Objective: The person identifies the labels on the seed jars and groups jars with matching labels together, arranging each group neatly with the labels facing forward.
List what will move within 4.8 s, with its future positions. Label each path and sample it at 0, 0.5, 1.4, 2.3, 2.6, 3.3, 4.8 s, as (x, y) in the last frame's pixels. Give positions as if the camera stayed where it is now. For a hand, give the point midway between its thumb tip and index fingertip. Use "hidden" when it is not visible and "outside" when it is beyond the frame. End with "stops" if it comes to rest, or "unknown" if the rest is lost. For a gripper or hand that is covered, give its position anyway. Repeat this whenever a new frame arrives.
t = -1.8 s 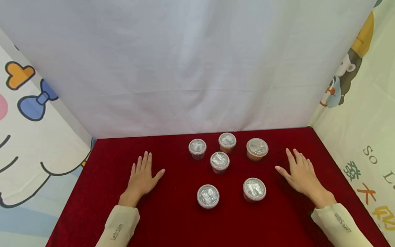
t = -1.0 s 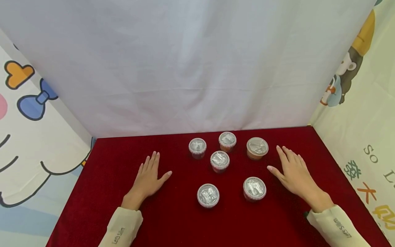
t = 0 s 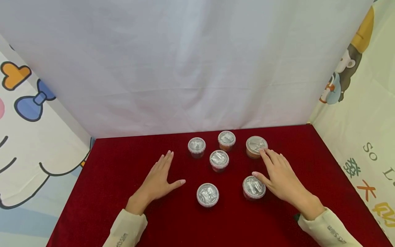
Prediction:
left hand: (177, 163) (184, 172) (197, 184) (203, 190) (205, 192) (204, 190) (204, 183)
right hand: (252, 159) (241, 165) (222, 181) (210, 191) (208, 191) (207, 190) (209, 181)

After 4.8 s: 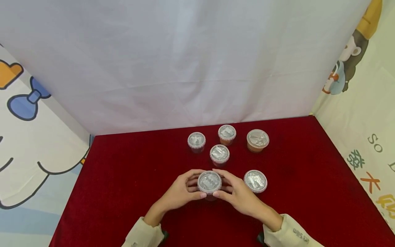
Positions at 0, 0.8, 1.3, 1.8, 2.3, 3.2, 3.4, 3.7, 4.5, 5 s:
right hand: (209, 177) (210, 175) (211, 174) (212, 173) (212, 172) (212, 171) (212, 171) (211, 171) (213, 170) (214, 169)

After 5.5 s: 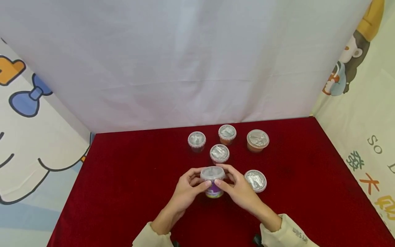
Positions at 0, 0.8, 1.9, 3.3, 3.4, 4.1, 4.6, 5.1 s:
seed jar with purple label: (214, 182) (212, 183) (212, 181) (186, 174) (186, 174) (170, 173) (158, 175) (149, 177)
left hand: (207, 172) (205, 171) (205, 170) (181, 164) (181, 164) (165, 164) (154, 166) (146, 172)
right hand: (212, 169) (213, 169) (212, 168) (188, 162) (188, 162) (172, 161) (161, 164) (153, 169)

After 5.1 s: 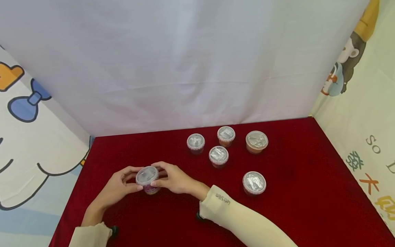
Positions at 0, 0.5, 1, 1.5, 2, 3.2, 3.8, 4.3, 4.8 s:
seed jar with purple label: (149, 180) (142, 183) (138, 186) stops
left hand: (145, 174) (139, 179) (135, 182) (134, 183) (134, 185) (132, 175) (153, 167) (174, 168) (189, 171)
right hand: (152, 172) (145, 176) (141, 179) (139, 181) (141, 183) (154, 170) (175, 156) (194, 153) (213, 154)

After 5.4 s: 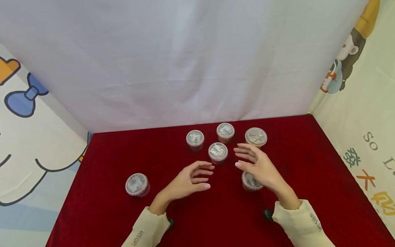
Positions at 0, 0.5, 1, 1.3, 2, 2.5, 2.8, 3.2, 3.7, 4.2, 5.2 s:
seed jar with red label: (252, 180) (252, 180) (252, 180) (252, 180) (253, 181) (243, 182) (236, 179) (230, 174) (227, 175) (224, 176) (220, 178)
left hand: (208, 171) (218, 171) (229, 174) (235, 176) (239, 179) (233, 175) (229, 173) (223, 168) (219, 168) (217, 167) (214, 166)
right hand: (232, 153) (245, 158) (253, 166) (251, 171) (248, 174) (240, 173) (236, 170) (230, 169) (226, 168) (224, 168) (220, 168)

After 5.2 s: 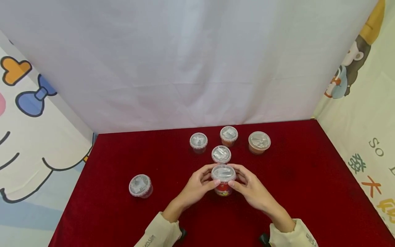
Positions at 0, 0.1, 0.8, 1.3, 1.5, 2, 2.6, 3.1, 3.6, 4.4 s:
seed jar with red label: (223, 180) (223, 181) (220, 183) (217, 182) stops
left hand: (217, 169) (217, 170) (213, 172) (211, 172) (209, 172) stops
right hand: (223, 171) (223, 171) (219, 172) (216, 171) stops

